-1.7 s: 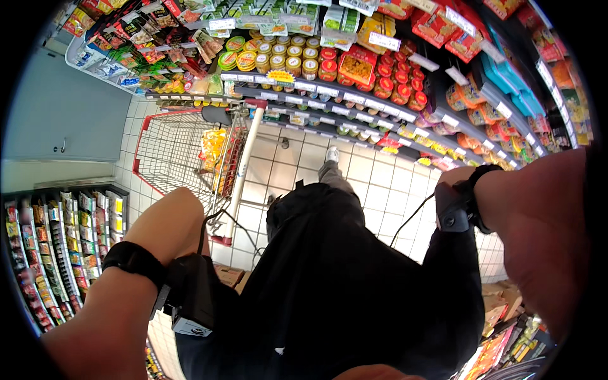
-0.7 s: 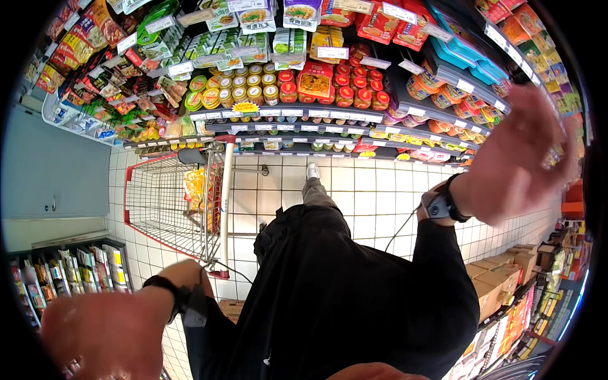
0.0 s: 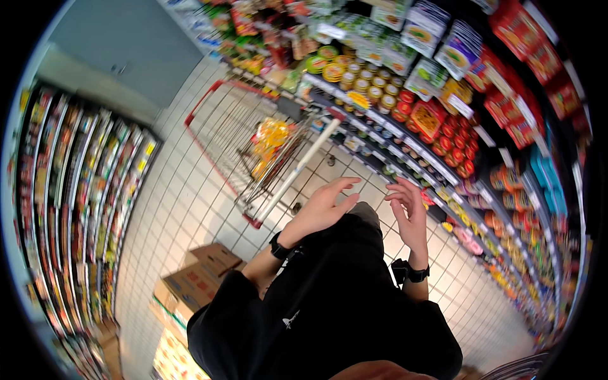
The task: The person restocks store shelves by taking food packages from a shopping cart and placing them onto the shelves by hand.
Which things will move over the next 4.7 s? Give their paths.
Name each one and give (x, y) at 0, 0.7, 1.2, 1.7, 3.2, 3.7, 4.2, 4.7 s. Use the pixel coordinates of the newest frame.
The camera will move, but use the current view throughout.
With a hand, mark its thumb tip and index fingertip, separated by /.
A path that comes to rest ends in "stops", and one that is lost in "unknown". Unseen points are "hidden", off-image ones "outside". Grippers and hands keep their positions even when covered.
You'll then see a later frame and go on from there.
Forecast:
left hand: (356, 198)/(358, 182) (290, 232)/(298, 224) (298, 262)/(305, 257) (236, 276)/(247, 274) (187, 164)/(193, 167) (245, 136)/(248, 140) (261, 151)/(259, 157) (266, 163)/(262, 166)
right hand: (393, 201)/(398, 180) (365, 239)/(364, 219) (385, 266)/(386, 253) (319, 281)/(314, 264) (222, 166)/(223, 161) (257, 151)/(259, 150) (268, 163)/(266, 162) (263, 167)/(261, 167)

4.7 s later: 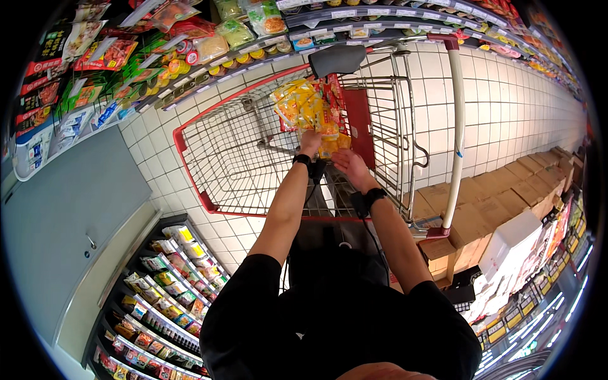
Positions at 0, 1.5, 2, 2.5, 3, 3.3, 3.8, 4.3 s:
yellow food pouch: (304, 106) (334, 152) (350, 225) (408, 258) (482, 254) (507, 240) (525, 219) (550, 153)
left hand: (322, 133)/(320, 140) (324, 186)/(318, 190) (339, 254)/(339, 242) (388, 279)/(391, 266) (471, 271)/(472, 258) (500, 260)/(499, 249) (521, 240)/(519, 229) (548, 175)/(544, 164)
right hand: (346, 150)/(339, 150) (355, 170)/(347, 163) (373, 257)/(366, 242) (409, 285)/(409, 271) (478, 276)/(480, 264) (501, 260)/(502, 249) (521, 239)/(522, 226) (551, 176)/(548, 164)

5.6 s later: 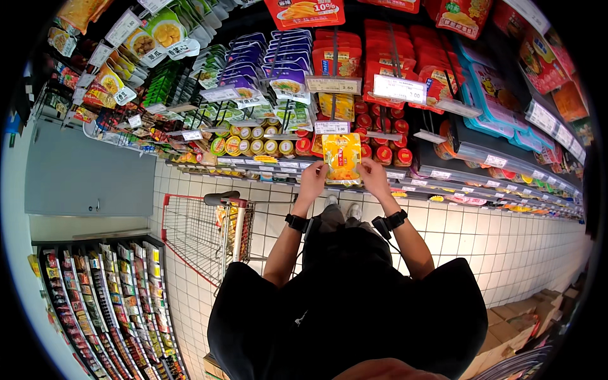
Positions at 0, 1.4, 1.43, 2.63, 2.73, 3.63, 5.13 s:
yellow food pouch: (342, 158) (334, 135) (335, 134) (335, 109) stops
left hand: (326, 167)/(325, 166) (322, 147)/(321, 146) (322, 146)/(321, 143) (306, 160)/(310, 158) (306, 160)/(310, 158) (310, 189)/(316, 185) (238, 316)/(240, 311)
right hand: (358, 166)/(359, 164) (353, 150)/(356, 150) (353, 149)/(355, 149) (361, 140)/(365, 130) (356, 156)/(358, 145) (346, 192)/(347, 179) (247, 313)/(238, 303)

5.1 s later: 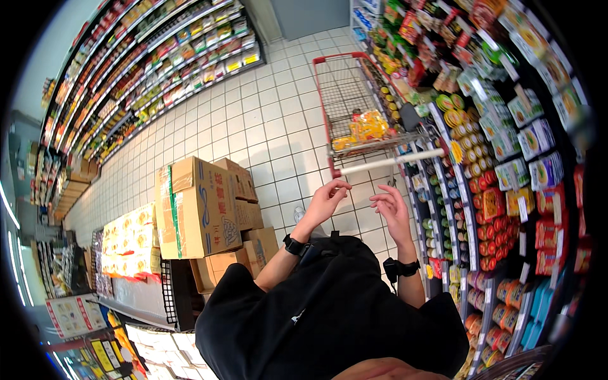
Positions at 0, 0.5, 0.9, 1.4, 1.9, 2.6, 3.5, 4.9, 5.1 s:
yellow food pouch: hidden hidden hidden (371, 123) (371, 123) (371, 123) (366, 143) (357, 100) (344, 90)
left hand: (345, 190)/(349, 189) (258, 157)/(264, 157) (253, 141)/(259, 142) (279, 92)/(285, 95) (325, 79)/(328, 84) (355, 114)/(351, 116) (356, 146)/(353, 143) (346, 87)/(344, 89) (335, 81)/(335, 86)
right hand: (379, 203)/(381, 187) (300, 152)/(298, 146) (295, 136)/(294, 131) (319, 104)/(318, 101) (349, 104)/(347, 101) (365, 129)/(363, 131) (356, 145)/(354, 146) (359, 108)/(360, 109) (347, 95)/(349, 96)

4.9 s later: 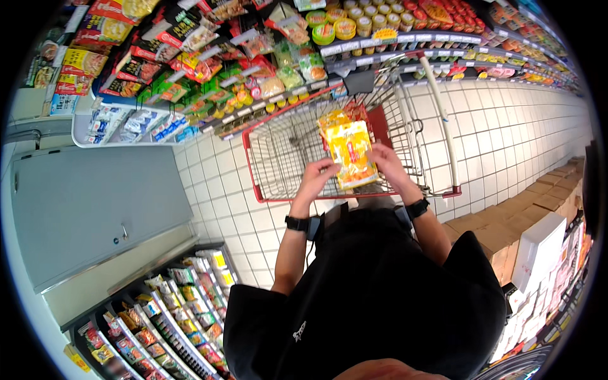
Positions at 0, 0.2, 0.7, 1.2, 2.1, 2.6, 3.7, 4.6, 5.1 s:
yellow food pouch: (351, 154) (349, 175) (391, 220) (460, 226) (533, 196) (536, 109) (477, 25) outside outside
left hand: (338, 168)/(339, 171) (340, 185)/(343, 185) (375, 218)/(379, 211) (449, 222)/(451, 214) (521, 193)/(519, 189) (524, 110)/(520, 108) (463, 37)/(461, 40) (445, 12)/(444, 16) (439, 7)/(436, 9)
right hand: (368, 153)/(364, 151) (368, 171)/(364, 167) (409, 222)/(406, 222) (466, 230)/(463, 226) (524, 202)/(522, 198) (530, 122)/(526, 119) (475, 36)/(472, 34) (459, 13)/(456, 11) (452, 8)/(450, 6)

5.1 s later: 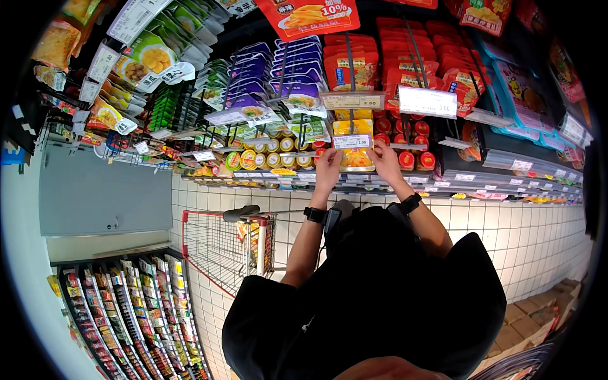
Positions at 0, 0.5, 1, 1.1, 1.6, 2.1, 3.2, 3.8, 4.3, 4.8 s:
yellow food pouch: (354, 146) (354, 123) (351, 117) stops
left hand: (341, 154)/(341, 154) (347, 163)/(345, 159) (347, 171)/(347, 170) (347, 172)/(347, 171) (344, 202)/(343, 205) (289, 262)/(292, 265) (294, 337)/(296, 335) (262, 353)/(262, 348) (232, 352)/(233, 348) (217, 341)/(220, 338)
right hand: (368, 151)/(370, 146) (369, 130)/(372, 127) (379, 147)/(380, 142) (384, 160)/(384, 155) (393, 190)/(386, 185) (332, 251)/(326, 245) (333, 329)/(327, 323) (273, 349)/(269, 345) (234, 348)/(233, 345) (220, 331)/(220, 329)

